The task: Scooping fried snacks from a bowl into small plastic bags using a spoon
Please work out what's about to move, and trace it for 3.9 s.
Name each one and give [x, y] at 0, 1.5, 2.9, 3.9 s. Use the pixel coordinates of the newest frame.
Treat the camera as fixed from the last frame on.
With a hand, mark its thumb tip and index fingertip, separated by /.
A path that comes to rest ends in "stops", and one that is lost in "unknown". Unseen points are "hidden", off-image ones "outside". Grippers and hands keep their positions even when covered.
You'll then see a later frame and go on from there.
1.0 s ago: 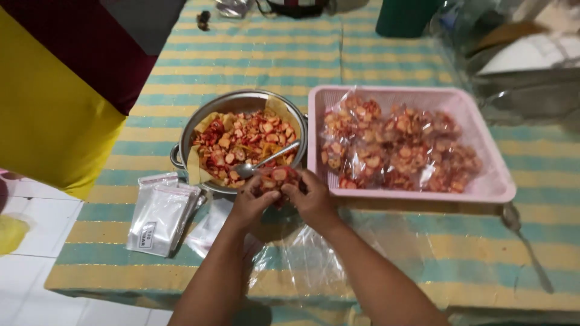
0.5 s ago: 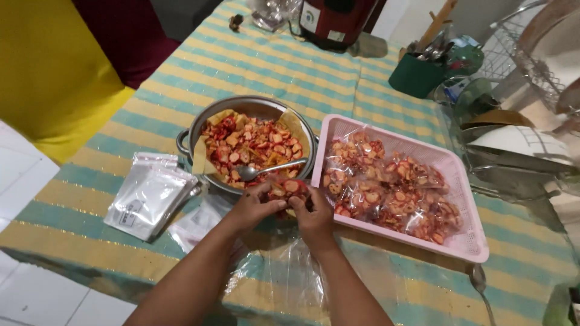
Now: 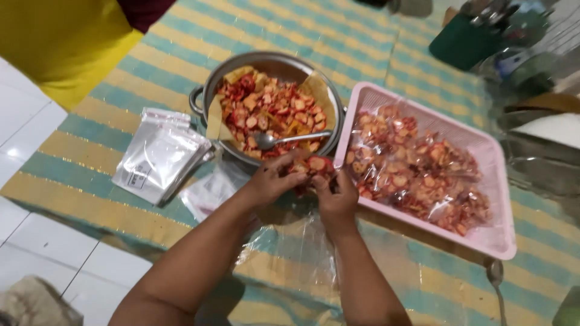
left hand: [307, 176]/[307, 162] [302, 170]/[305, 166] [302, 170]/[305, 166] [305, 178]/[305, 175]
right hand: [315, 173]/[324, 171] [323, 172]/[318, 170] [328, 171]/[318, 171] [338, 171]/[330, 169]

